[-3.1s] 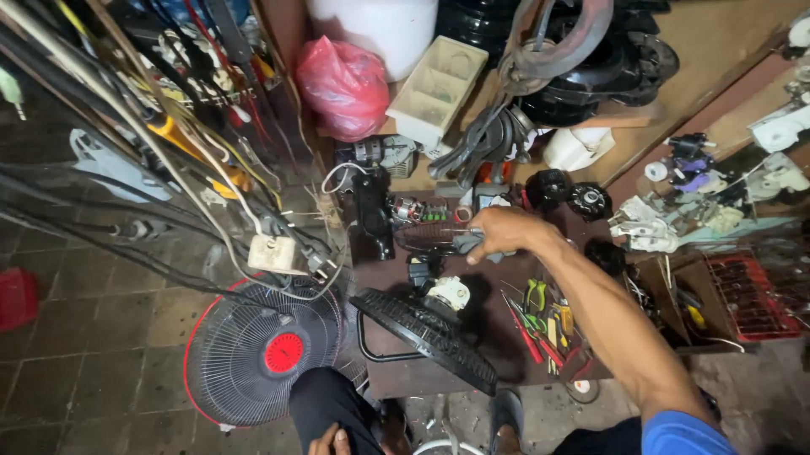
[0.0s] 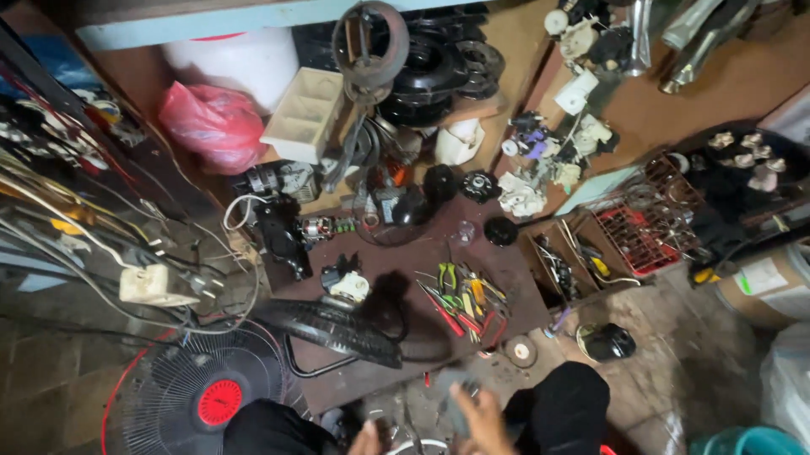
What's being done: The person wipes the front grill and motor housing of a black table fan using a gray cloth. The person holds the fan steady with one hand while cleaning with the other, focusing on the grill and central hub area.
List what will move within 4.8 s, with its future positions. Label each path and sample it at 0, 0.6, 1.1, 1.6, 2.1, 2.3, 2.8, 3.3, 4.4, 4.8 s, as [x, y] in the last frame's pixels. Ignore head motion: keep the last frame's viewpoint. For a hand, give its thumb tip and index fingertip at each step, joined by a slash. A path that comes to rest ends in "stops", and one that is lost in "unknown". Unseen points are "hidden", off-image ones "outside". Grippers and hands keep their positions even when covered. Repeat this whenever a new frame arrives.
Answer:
black table fan: [332, 324] [332, 324] [332, 324] [322, 328] [313, 345] [321, 355] [325, 359] [314, 352] [326, 303] [326, 303]
gray cloth: [456, 398] [446, 423] [438, 439] [449, 408] [451, 408] [449, 416] [447, 419] [448, 420] [447, 427] [445, 439]
small red-handled screwdriver: hidden hidden [436, 407] [461, 382] [463, 383] [460, 385] [455, 388] [457, 386] [455, 394] [454, 402]
left hand: [372, 426]/[385, 424] outside/[430, 419] [385, 405]/[381, 395] [408, 327]/[395, 312] [403, 361]/[393, 336] [397, 384]/[400, 359] [400, 393]/[391, 387] [373, 375]/[366, 393] [354, 381]/[343, 374] [393, 402]/[394, 399]
right hand: [455, 388]/[459, 403] [426, 404]/[439, 428] [430, 416]/[433, 432] [450, 387]/[448, 404] [455, 389]/[455, 393] [452, 389]/[460, 393] [447, 395]/[445, 403] [448, 394]/[447, 404] [442, 403]/[443, 413] [444, 419]/[442, 417]

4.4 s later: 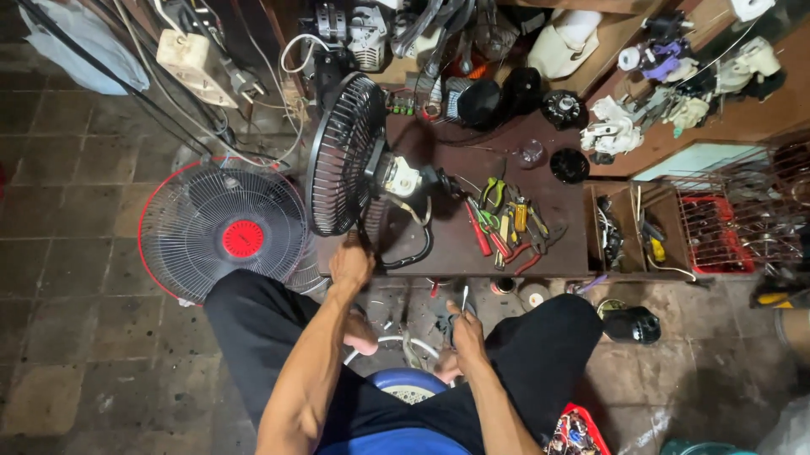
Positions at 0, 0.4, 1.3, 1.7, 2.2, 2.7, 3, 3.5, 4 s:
left hand: [370, 253]/[361, 244] [402, 281]/[404, 281] [407, 212]/[405, 211] [410, 211]/[405, 206] [407, 214]/[404, 203] [409, 215]/[407, 209] [411, 212]/[413, 209] [407, 213]/[407, 207] [404, 206]/[404, 208]
right hand: [449, 302]/[446, 313] [445, 319]/[443, 316] stops

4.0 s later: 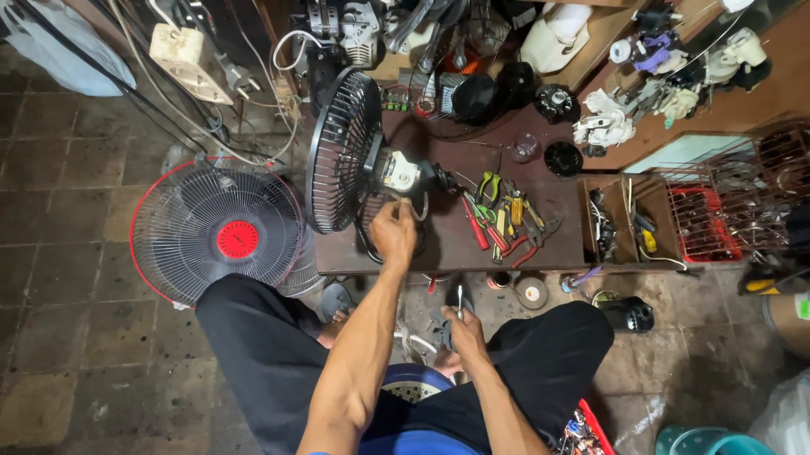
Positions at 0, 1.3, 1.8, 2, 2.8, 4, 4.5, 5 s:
gray cloth: [444, 330] [423, 348] [438, 347] [426, 329] [421, 314] [390, 315] [400, 315] [410, 313]
small red-handled screwdriver: [461, 300] [430, 325] [456, 319] [452, 307] [472, 287] hidden hidden hidden
left hand: [403, 201]/[404, 203] [404, 297]/[442, 319] [438, 324]/[437, 330] [420, 307]/[410, 310] [405, 300]/[401, 297] [387, 304]/[395, 303] [392, 298]/[397, 301] [389, 303]/[355, 278]
right hand: [444, 307]/[443, 313] [413, 335]/[422, 338] [442, 327]/[436, 330] [440, 317]/[434, 312] [459, 297]/[457, 306] [409, 320]/[423, 348] [416, 324]/[434, 345] [409, 336]/[424, 351]

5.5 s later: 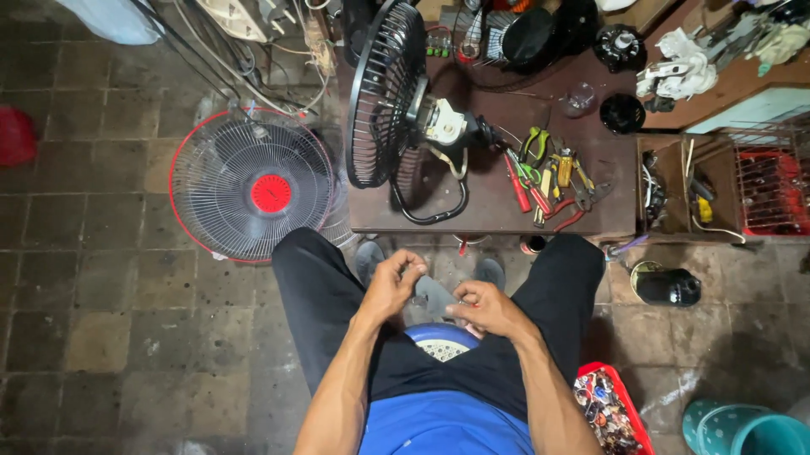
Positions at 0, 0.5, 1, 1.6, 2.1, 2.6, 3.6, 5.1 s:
gray cloth: [433, 297] [443, 287] [446, 287] [436, 303] [440, 309] [448, 289] [440, 224] [414, 163]
small red-handled screwdriver: hidden hidden [479, 278] [479, 278] hidden hidden hidden [438, 164]
left hand: [425, 266]/[425, 266] [429, 280]/[429, 280] [430, 282]/[424, 275] [431, 280]/[428, 279] [437, 283]/[436, 275] [447, 273]/[448, 273] [397, 195]/[347, 164] [388, 161]/[382, 167]
right hand: [449, 314]/[451, 305] [459, 288]/[461, 283] [459, 276]/[459, 269] [459, 278]/[458, 269] [451, 294]/[463, 317] [455, 289]/[455, 303] [448, 221]/[452, 214] [417, 162]/[417, 153]

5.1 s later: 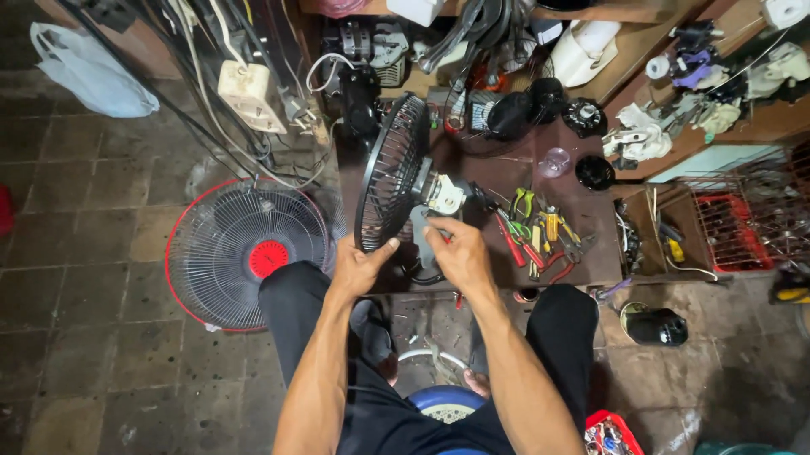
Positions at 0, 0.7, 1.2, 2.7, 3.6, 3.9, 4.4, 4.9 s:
gray cloth: [421, 236] [419, 236] [423, 234] [422, 227] [422, 225] [423, 229] [419, 240] [407, 247]
right hand: [425, 236]/[424, 227] [425, 234]/[424, 225] [429, 234]/[427, 226] [427, 222]/[428, 212] [427, 217]/[427, 206] [433, 219]/[432, 210] [431, 226]/[425, 219] [414, 226]/[403, 223]

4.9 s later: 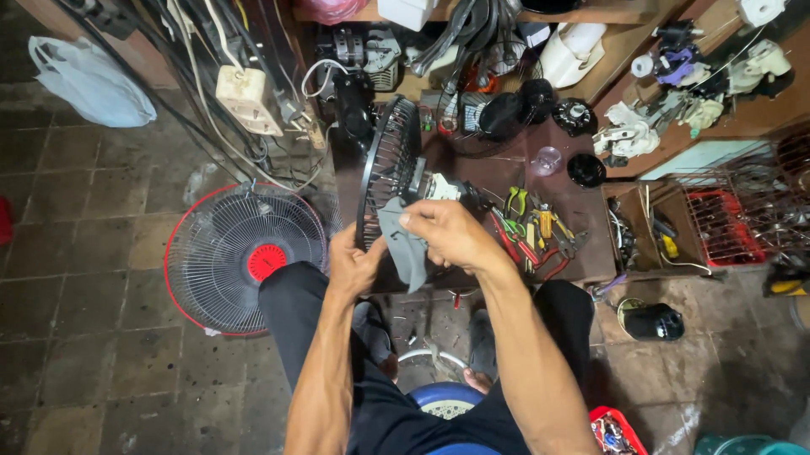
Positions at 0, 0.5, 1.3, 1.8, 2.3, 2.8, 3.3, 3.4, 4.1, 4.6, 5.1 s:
gray cloth: [404, 241] [414, 253] [407, 245] [423, 248] [412, 246] [399, 256] [424, 258] [416, 255] [403, 259] [396, 267] [380, 245]
left hand: [396, 229]/[391, 233] [388, 227]/[383, 229] [392, 231]/[386, 231] [388, 231]/[382, 234] [389, 231]/[385, 234] [385, 232]/[382, 235] [390, 242]/[385, 237] [392, 242]/[387, 238] [389, 243]/[386, 237] [388, 245]/[387, 239] [381, 252]/[381, 251]
right hand: [409, 220]/[399, 218] [418, 237]/[411, 233] [412, 223]/[405, 226] [430, 224]/[424, 234] [414, 224]/[410, 233] [401, 238]/[398, 245] [429, 247]/[428, 244] [423, 244]/[421, 242] [406, 245]/[402, 246] [398, 251]/[395, 254] [384, 250]/[394, 265]

